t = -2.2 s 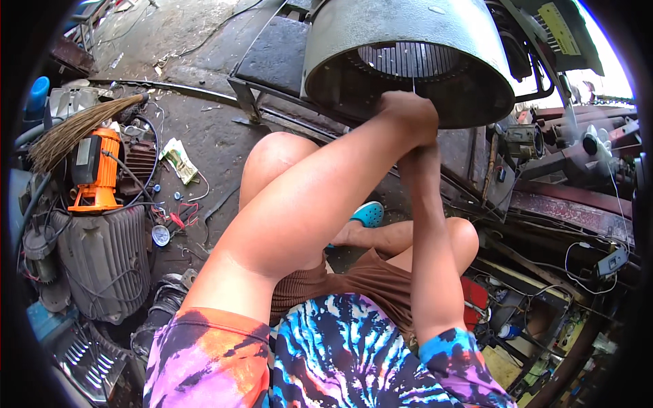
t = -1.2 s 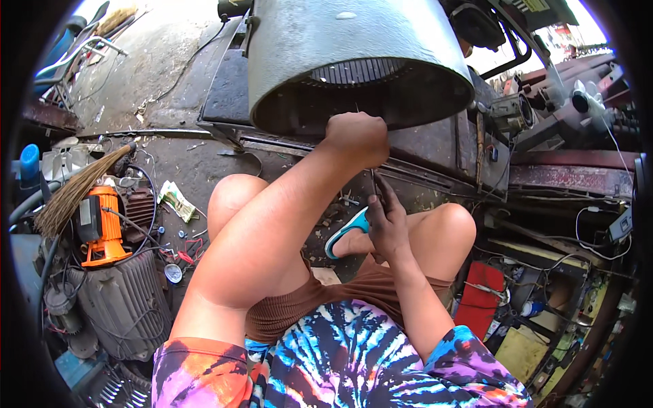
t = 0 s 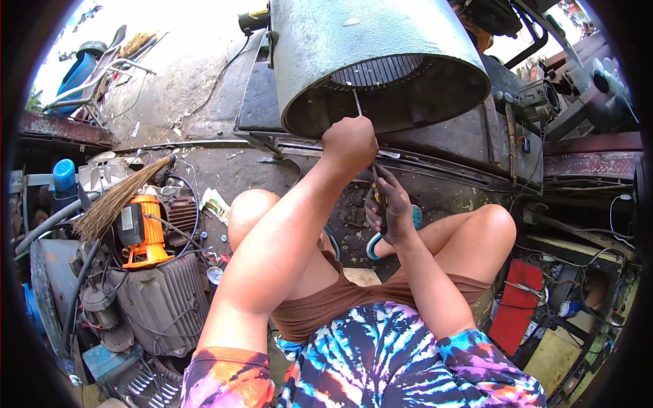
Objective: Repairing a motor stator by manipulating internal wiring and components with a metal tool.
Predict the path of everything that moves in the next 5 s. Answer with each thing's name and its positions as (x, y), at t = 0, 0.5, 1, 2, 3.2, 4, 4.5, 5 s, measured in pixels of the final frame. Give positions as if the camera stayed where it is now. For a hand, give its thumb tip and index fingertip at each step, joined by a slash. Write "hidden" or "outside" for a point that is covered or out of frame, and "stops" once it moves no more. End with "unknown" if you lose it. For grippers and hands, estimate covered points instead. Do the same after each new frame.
long metal screwdriver: (361, 115) (357, 113) (347, 121) (351, 127) (352, 105) (353, 96) (354, 102) (354, 104)
left hand: (366, 137)/(353, 143) (358, 134)/(345, 140) (350, 132)/(333, 143) (353, 135)/(332, 143) (352, 129)/(340, 134) (362, 123)/(349, 129) (362, 129)/(349, 133) (369, 131)/(356, 137)
right hand: (384, 181)/(370, 172) (360, 179)/(354, 183) (346, 178)/(340, 182) (356, 165)/(346, 170) (357, 141)/(354, 151) (348, 143)/(347, 148) (370, 136)/(363, 154) (359, 142)/(347, 153)

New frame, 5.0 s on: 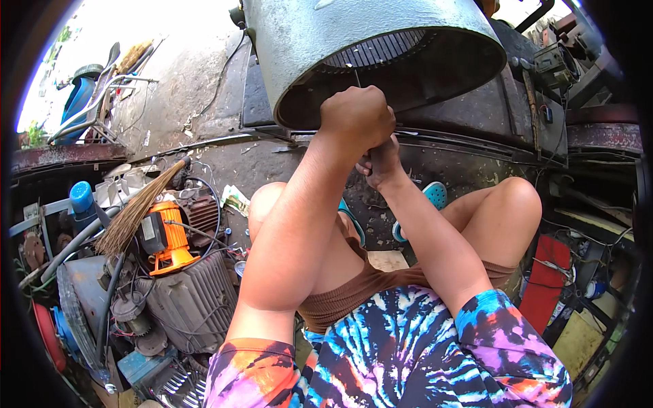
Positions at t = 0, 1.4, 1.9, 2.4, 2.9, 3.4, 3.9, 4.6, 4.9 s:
long metal screwdriver: (359, 85) (366, 95) (359, 85) (358, 85) (354, 85) (355, 78) (359, 82) (411, 137) (428, 92)
left hand: (378, 113)/(366, 120) (385, 126)/(372, 131) (379, 114)/(365, 119) (376, 114)/(362, 120) unknown
right hand: (371, 124)/(360, 137) (384, 158)/(376, 161) (369, 131)/(366, 135) (363, 132)/(362, 134) (366, 126)/(364, 131) (359, 129)/(358, 133) (360, 128)/(358, 134) (419, 166)/(413, 176) (444, 149)/(436, 155)

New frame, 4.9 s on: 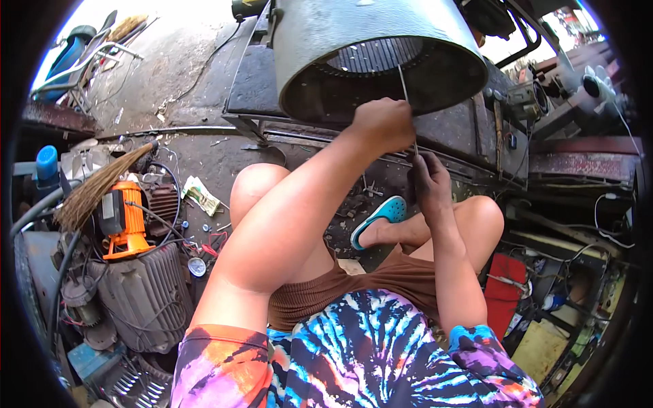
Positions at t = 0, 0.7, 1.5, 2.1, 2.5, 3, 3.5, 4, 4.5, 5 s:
long metal screwdriver: (408, 105) (415, 97) (420, 94) (421, 94) (433, 98) (429, 91) stops
left hand: (398, 128)/(392, 128) (411, 133)/(409, 134) (417, 130)/(415, 132) (420, 131)/(418, 132) (423, 130)/(421, 132) (424, 127)/(422, 128) (427, 126)/(422, 115) (430, 125)/(424, 120) (430, 124)/(424, 112) (426, 121)/(421, 121)
right hand: (416, 158)/(408, 162) (427, 161)/(422, 161) (431, 142)/(437, 127) (435, 154)/(438, 142) (446, 164)/(450, 152) (443, 148)/(447, 136) (443, 139)/(445, 126) (444, 139)/(443, 128) (444, 140)/(444, 129) (440, 143)/(441, 132)

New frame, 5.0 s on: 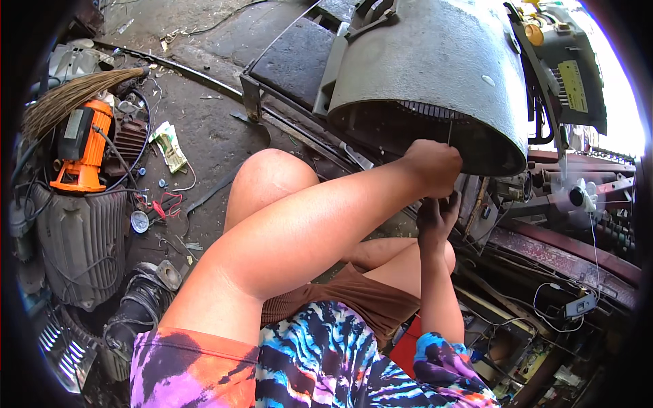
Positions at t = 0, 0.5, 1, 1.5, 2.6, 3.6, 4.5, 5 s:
long metal screwdriver: (449, 143) (432, 148) (415, 128) (418, 132) (417, 126) (417, 129) (420, 125) (419, 120)
left hand: (437, 175)/(431, 171) (422, 186)/(418, 184) (406, 173)/(401, 170) (407, 166)/(402, 164) (413, 169)/(409, 164) (411, 171)/(408, 165) (417, 169)/(412, 167) (417, 161)/(413, 158)
right hand: (434, 194)/(439, 185) (428, 218)/(433, 208) (399, 192)/(400, 186) (406, 176)/(398, 176) (410, 186)/(404, 188) (399, 179)/(394, 175) (406, 187)/(399, 189) (399, 169)/(392, 171)

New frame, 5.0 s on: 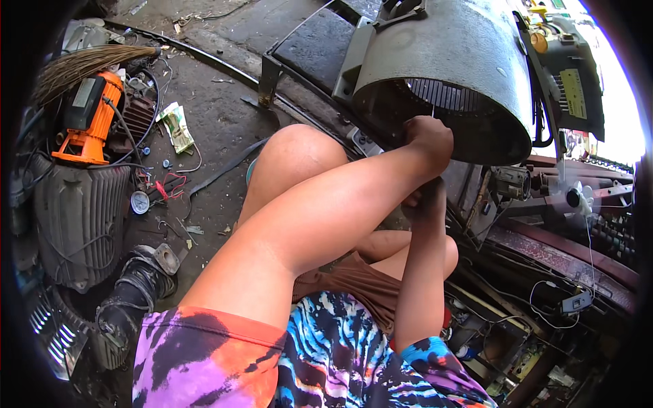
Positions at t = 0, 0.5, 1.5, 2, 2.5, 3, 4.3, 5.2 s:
long metal screwdriver: (433, 114) (431, 122) (437, 136) (437, 138) (438, 134) (438, 138) (425, 141) (403, 153)
left hand: (429, 152)/(425, 150) (427, 158)/(422, 156) (428, 168)/(423, 166) (434, 172)/(428, 170) (434, 163)/(425, 163) (433, 167)/(424, 166) (416, 144)/(402, 140) (398, 169)/(392, 175)
right hand: (411, 159)/(405, 160) (418, 177)/(411, 178) (423, 192)/(425, 184) (430, 193)/(426, 185) (429, 181)/(430, 171) (434, 179)/(424, 176) (421, 168)/(407, 164) (398, 189)/(391, 178)

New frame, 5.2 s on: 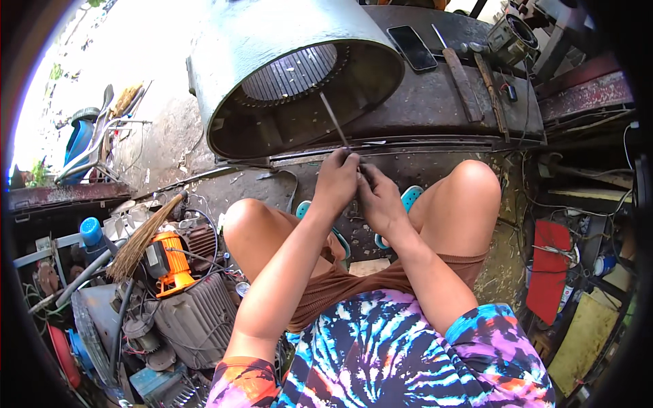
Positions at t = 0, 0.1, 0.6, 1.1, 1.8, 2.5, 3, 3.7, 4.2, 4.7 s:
long metal screwdriver: (343, 139) (335, 142) (331, 138) (344, 147) (338, 133) (341, 135) (333, 126) (335, 130) (323, 114) (337, 142)
left hand: (352, 155)/(358, 161) (344, 158)/(351, 164) (339, 153)/(344, 161) (347, 156)/(353, 164) (343, 144)/(354, 152) (348, 142)/(359, 150) (338, 134)/(352, 144) (342, 135)/(357, 149) (334, 134)/(346, 148) (336, 136)/(349, 149)
right hand: (359, 174)/(356, 165) (353, 176)/(348, 170) (349, 168)/(340, 166) (357, 173)/(345, 176) (353, 160)/(344, 154) (358, 157)/(348, 168) (346, 149)/(337, 164) (352, 149)/(343, 167) (340, 149)/(334, 169) (344, 154)/(334, 176)

